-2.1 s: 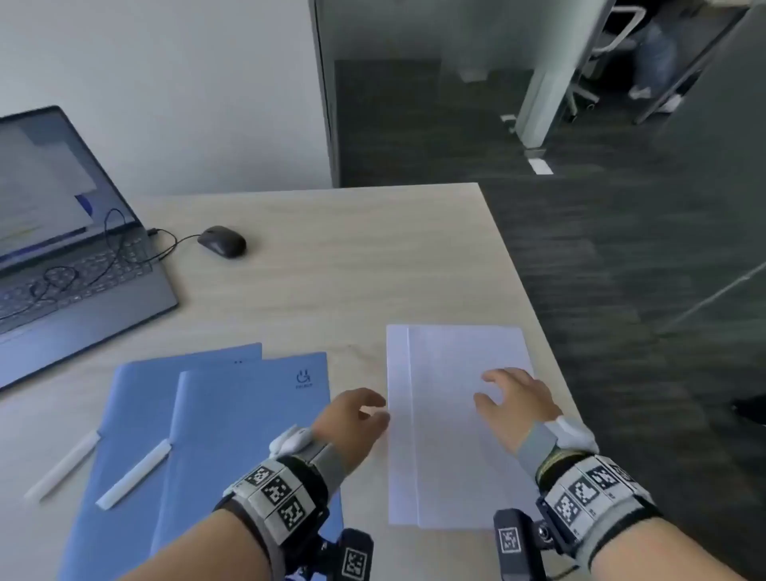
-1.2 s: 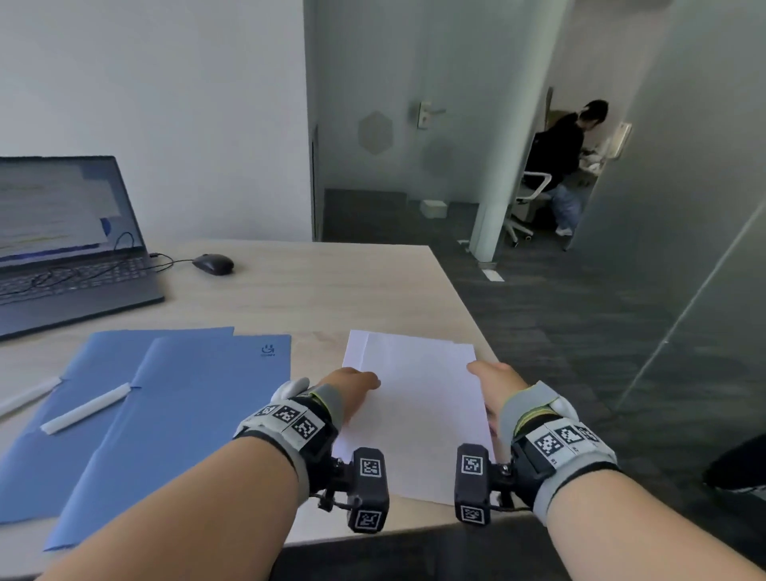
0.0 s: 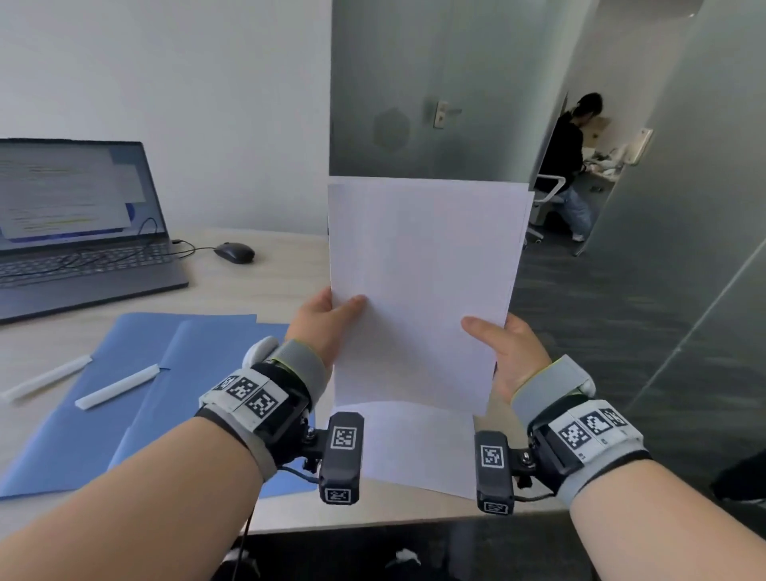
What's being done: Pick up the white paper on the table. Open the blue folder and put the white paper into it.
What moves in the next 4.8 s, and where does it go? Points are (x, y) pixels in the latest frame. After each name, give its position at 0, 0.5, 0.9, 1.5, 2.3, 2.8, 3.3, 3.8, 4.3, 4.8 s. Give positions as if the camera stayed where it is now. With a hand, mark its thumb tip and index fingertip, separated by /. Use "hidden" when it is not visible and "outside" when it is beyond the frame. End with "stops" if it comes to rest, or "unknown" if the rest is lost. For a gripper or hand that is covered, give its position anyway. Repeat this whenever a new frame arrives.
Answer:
white paper sheets: (421, 294) (429, 321) (411, 309) (325, 326) (408, 298) (349, 326) (256, 357) (240, 357) (258, 385) (278, 417)
blue folder with white clip: (221, 389) (221, 389) (221, 389) (221, 389) (241, 370) (235, 378) (201, 374) (188, 372) (234, 359) (238, 352)
left hand: (366, 301)/(366, 299) (376, 342)/(383, 330) (356, 327)/(361, 325) (207, 433)/(204, 427) (194, 437)/(208, 380) (134, 381)/(154, 374) (114, 385)/(133, 381) (112, 387)/(136, 388) (140, 390)/(146, 383) (162, 385)/(157, 347)
right hand: (463, 324)/(457, 307) (453, 361)/(452, 351) (435, 362)/(433, 352) (341, 364)/(341, 355) (387, 339)/(397, 347) (362, 361)/(367, 362) (291, 380)/(305, 371) (271, 385)/(281, 376) unknown

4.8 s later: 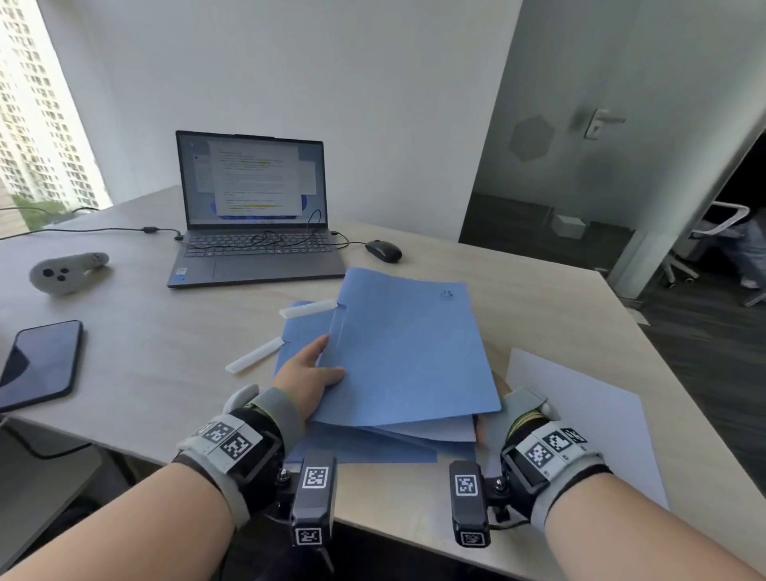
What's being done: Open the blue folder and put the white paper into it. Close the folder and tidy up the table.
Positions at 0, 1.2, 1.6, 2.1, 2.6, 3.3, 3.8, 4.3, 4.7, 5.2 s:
blue folder with white clip: (405, 353) (413, 338) (404, 348) (403, 381) (398, 379) (393, 373) (335, 378) stops
blue folder with white clip: (314, 383) (314, 383) (314, 383) (314, 383) (305, 380) (306, 368) (268, 239) (396, 366) (413, 379) (417, 378)
left hand: (348, 372)/(340, 334) (341, 350)/(312, 330) (329, 361)/(328, 365) (304, 384)/(278, 345) (302, 394)/(267, 351) (283, 369)/(278, 322) (208, 267)/(195, 214) (328, 359)/(325, 332) (298, 352)/(286, 334) (413, 465)/(403, 391)
right hand: (453, 376)/(445, 371) (474, 376)/(461, 351) (464, 385)/(452, 360) (458, 396)/(451, 380) (411, 413)/(411, 392) (400, 440)/(399, 396) (404, 429)/(402, 395) (468, 401)/(451, 383) (483, 413)/(468, 398) (481, 397)/(470, 399)

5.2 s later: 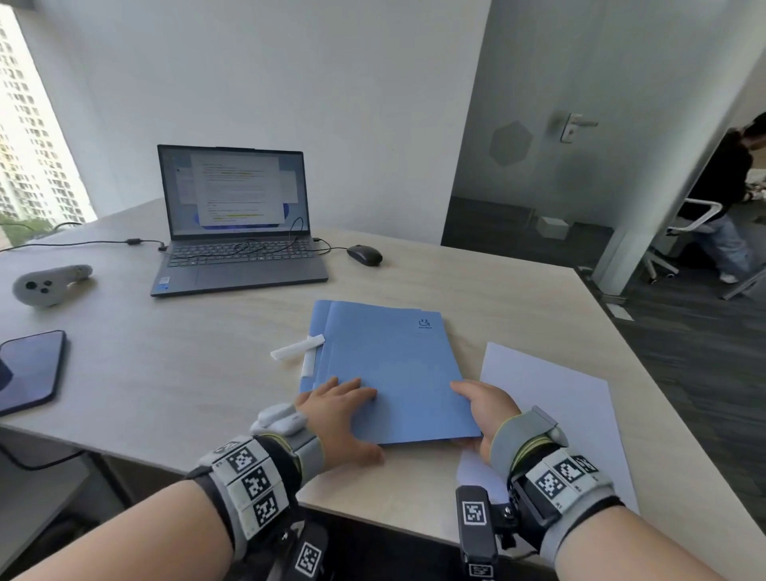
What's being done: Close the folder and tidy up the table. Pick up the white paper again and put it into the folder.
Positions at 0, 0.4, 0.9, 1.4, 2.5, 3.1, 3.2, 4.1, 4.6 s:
white paper sheets: (548, 419) (548, 419) (557, 439) (654, 485) (650, 377) (646, 369) (648, 363) (505, 353) (455, 334)
left hand: (386, 453)/(378, 385) (401, 403)/(383, 390) (519, 437)/(508, 423) (599, 470)/(598, 455) (597, 383)/(577, 367) (600, 385)/(586, 368) (602, 380)/(588, 363) (447, 386)/(429, 373) (374, 452)/(369, 389)
right hand: (451, 388)/(442, 390) (503, 384)/(496, 387) (651, 445)/(639, 434) (711, 484)/(719, 514) (690, 407)/(683, 390) (671, 409)/(671, 391) (675, 403)/(678, 388) (545, 395)/(541, 388) (481, 376)/(479, 375)

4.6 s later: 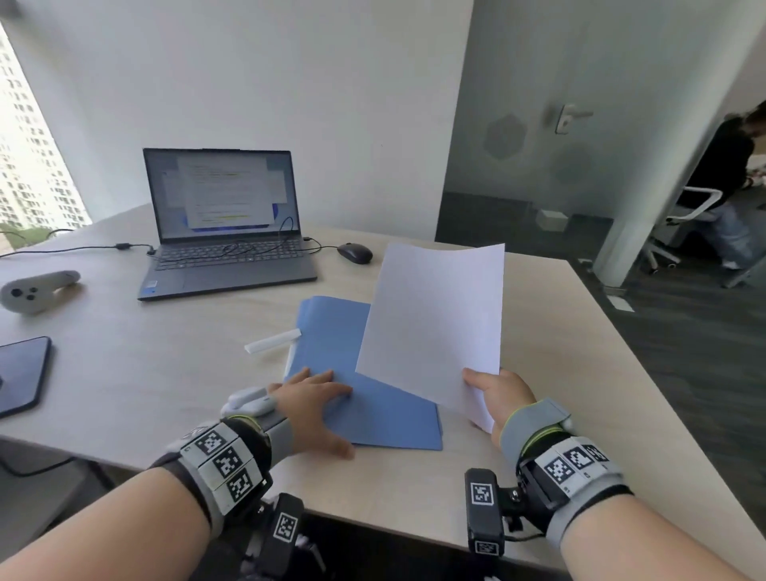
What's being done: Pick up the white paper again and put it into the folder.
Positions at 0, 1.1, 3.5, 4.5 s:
white paper sheets: (437, 329) (400, 354) (438, 435) hidden
blue folder with white clip: (359, 381) (344, 350) (403, 368) (399, 337)
left hand: (356, 451)/(352, 388) (299, 373)/(311, 374) (348, 385)/(350, 363) (333, 345)/(283, 300)
right hand: (465, 371)/(463, 370) (444, 384)/(442, 385) (450, 394)/(436, 375) (461, 378)/(449, 358)

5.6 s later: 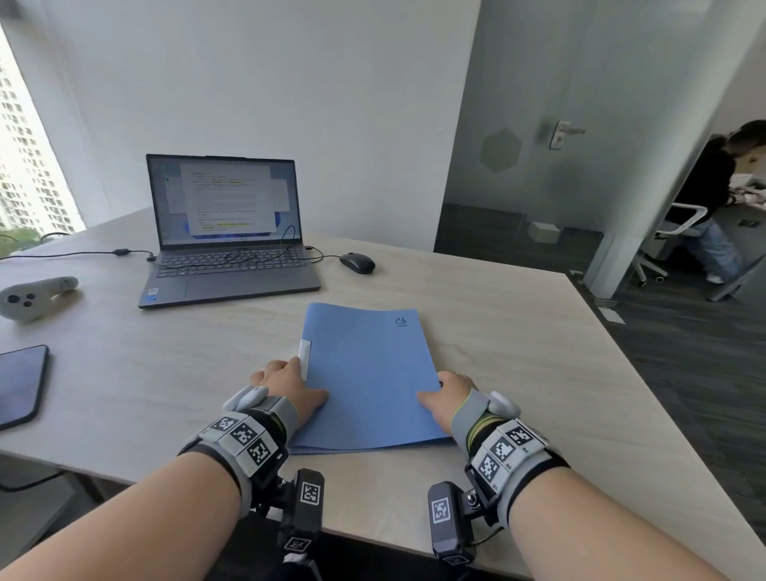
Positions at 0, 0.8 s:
blue folder with white clip: (366, 376) (452, 382)
left hand: (324, 392)/(303, 379) (418, 396)/(396, 363)
right hand: (419, 392)/(421, 393) (504, 403)/(506, 395)

